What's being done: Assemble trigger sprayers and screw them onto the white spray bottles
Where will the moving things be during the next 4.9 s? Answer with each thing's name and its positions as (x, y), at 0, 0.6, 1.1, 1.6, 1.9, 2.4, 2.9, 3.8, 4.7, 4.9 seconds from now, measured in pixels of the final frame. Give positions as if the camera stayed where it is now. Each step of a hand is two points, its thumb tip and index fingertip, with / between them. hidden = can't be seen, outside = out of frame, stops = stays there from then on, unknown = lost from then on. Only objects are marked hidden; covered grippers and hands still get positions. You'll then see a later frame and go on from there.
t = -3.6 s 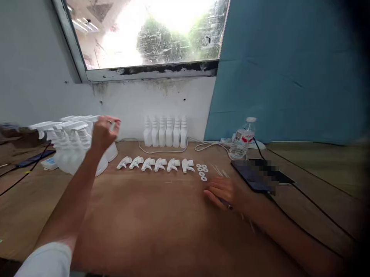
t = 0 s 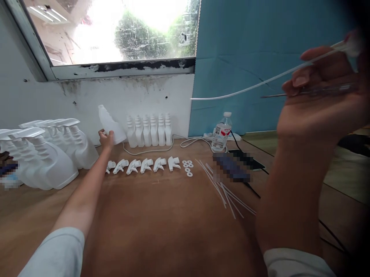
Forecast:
white plastic spray bottle: (112, 127) (125, 131) (123, 133) stops
white trigger sprayer head: hidden (341, 37) (222, 85) (161, 197) (158, 198) (155, 196) (152, 186) (152, 191) stops
small clear-handled screwdriver: hidden (296, 93) (257, 92) (183, 214) (181, 217) (188, 218) (213, 159) (184, 202) (179, 213) (178, 214)
thin white dip tube: hidden (255, 112) (224, 146) (201, 179) (203, 189) (215, 185) (218, 180) hidden hidden hidden
left hand: (112, 132)/(107, 130) (126, 136)/(123, 135) (124, 134)/(120, 130) (160, 188)/(162, 180) (161, 194)/(159, 188) (159, 192)/(155, 186) (151, 180)/(156, 182) (157, 186)/(155, 186) (155, 191)/(154, 188) (155, 191)/(153, 188)

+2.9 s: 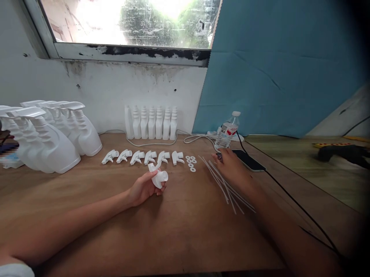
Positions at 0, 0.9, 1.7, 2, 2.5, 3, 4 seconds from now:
small clear-handled screwdriver: (219, 156) (191, 195) (186, 204) (185, 205) (182, 203) (181, 205) (201, 180)
left hand: (158, 171)/(163, 174) (163, 177)/(161, 178) (161, 182)/(160, 179) (161, 182)/(159, 180) (159, 173)/(159, 177) (162, 173)/(162, 178) (162, 172)/(161, 178)
right hand: (215, 154)/(216, 156) (185, 196)/(178, 195) (182, 206)/(171, 205) (180, 208)/(168, 207) (178, 203)/(165, 199) (174, 204)/(162, 198) (193, 175)/(185, 173)

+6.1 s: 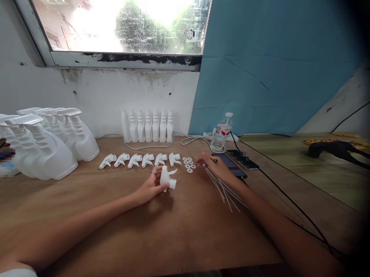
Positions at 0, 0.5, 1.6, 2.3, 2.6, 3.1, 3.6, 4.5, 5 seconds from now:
white trigger sprayer head: (167, 179) (179, 176) stops
white plastic spray bottle: (55, 157) (55, 157) (55, 157) (51, 155) (83, 159) (151, 169) (168, 154) (158, 167) (159, 128)
white trigger sprayer head: (28, 122) (28, 122) (28, 122) (27, 121) (71, 124) (163, 130) (204, 99) (240, 124) (260, 102)
small clear-handled screwdriver: (212, 160) (214, 159) (216, 159) (216, 159) (214, 156) (184, 140) (220, 117) hidden hidden
left hand: (169, 184)/(166, 169) (182, 177)/(176, 165) (108, 97)/(102, 92) (26, 125)/(21, 122) unknown
right hand: (200, 153)/(197, 163) (201, 152)/(198, 162) (205, 151)/(199, 162) (204, 151)/(199, 162) (201, 148)/(196, 158) (155, 146)/(161, 136) (194, 110)/(200, 114) (221, 136)/(217, 118) unknown

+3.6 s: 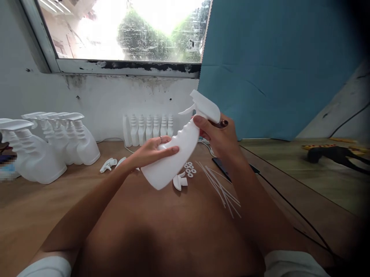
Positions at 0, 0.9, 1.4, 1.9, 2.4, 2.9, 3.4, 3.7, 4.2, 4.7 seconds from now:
white plastic spray bottle: (169, 159) (160, 172) (160, 133) (163, 135) stops
white trigger sprayer head: (203, 107) (238, 131) (256, 111) (274, 92) (290, 74) (177, 171) (167, 185) (168, 186) (159, 186) (157, 190)
small clear-handled screwdriver: (220, 124) hidden hidden hidden (307, 102) (198, 171) (182, 191) (184, 198) (211, 160) (189, 184)
thin white dip tube: hidden hidden hidden hidden (229, 126) (224, 160) (220, 192) (211, 186) (220, 183) hidden
left hand: (177, 149)/(176, 144) (170, 149)/(183, 186) (158, 128)/(158, 130) (162, 132)/(160, 131) (163, 132)/(158, 130) (164, 169)/(173, 168) (170, 185)/(172, 180) (170, 185)/(170, 182) (158, 172)/(162, 178) (162, 176)/(159, 182)
right hand: (195, 117)/(200, 121) (221, 142)/(217, 125) unknown

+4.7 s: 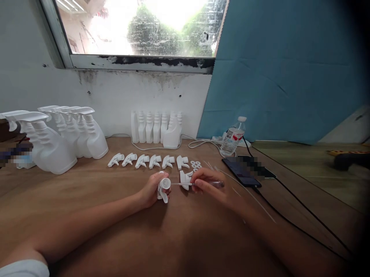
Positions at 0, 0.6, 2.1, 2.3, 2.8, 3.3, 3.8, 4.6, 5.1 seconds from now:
white trigger sprayer head: (164, 188) (167, 194) (166, 195) (165, 193) (164, 190) (163, 188) stops
small clear-handled screwdriver: (199, 184) (196, 191) (196, 192) (195, 192) (193, 196) (192, 198) (190, 200) (190, 203) (189, 204)
left hand: (170, 174)/(166, 180) (175, 180)/(169, 184) (175, 183)/(169, 186) (174, 181)/(169, 183) (171, 177)/(167, 180) (169, 175)/(166, 178) (168, 173)/(165, 178) stops
right hand: (195, 179)/(193, 183) (187, 182)/(189, 194) (186, 185)/(194, 203) (185, 184)/(190, 202) (186, 188)/(186, 205) (184, 189)/(185, 206) (183, 194)/(182, 206) (182, 200)/(180, 208) (182, 202)/(178, 208)

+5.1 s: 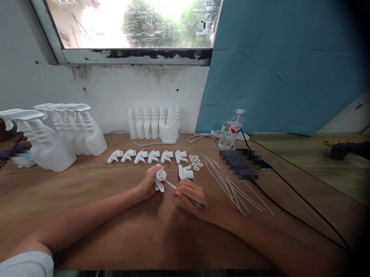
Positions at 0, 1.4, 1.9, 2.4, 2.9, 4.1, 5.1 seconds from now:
white trigger sprayer head: (160, 179) (164, 186) (163, 183) (165, 186) (161, 184) (160, 183) (159, 171)
small clear-handled screwdriver: (186, 195) (192, 185) (190, 187) (192, 192) (190, 187) (186, 197) (212, 173)
left hand: (165, 166)/(162, 171) (171, 173)/(166, 176) (168, 170)/(164, 173) (171, 174)/(166, 177) (169, 172)/(164, 175) (166, 170)/(164, 173) (157, 158)/(163, 166)
right hand: (179, 194)/(176, 199) (185, 176)/(184, 192) (182, 179)/(181, 194) (183, 185)/(186, 200) (181, 180)/(181, 195) (179, 195)/(175, 201) (200, 169)/(191, 167)

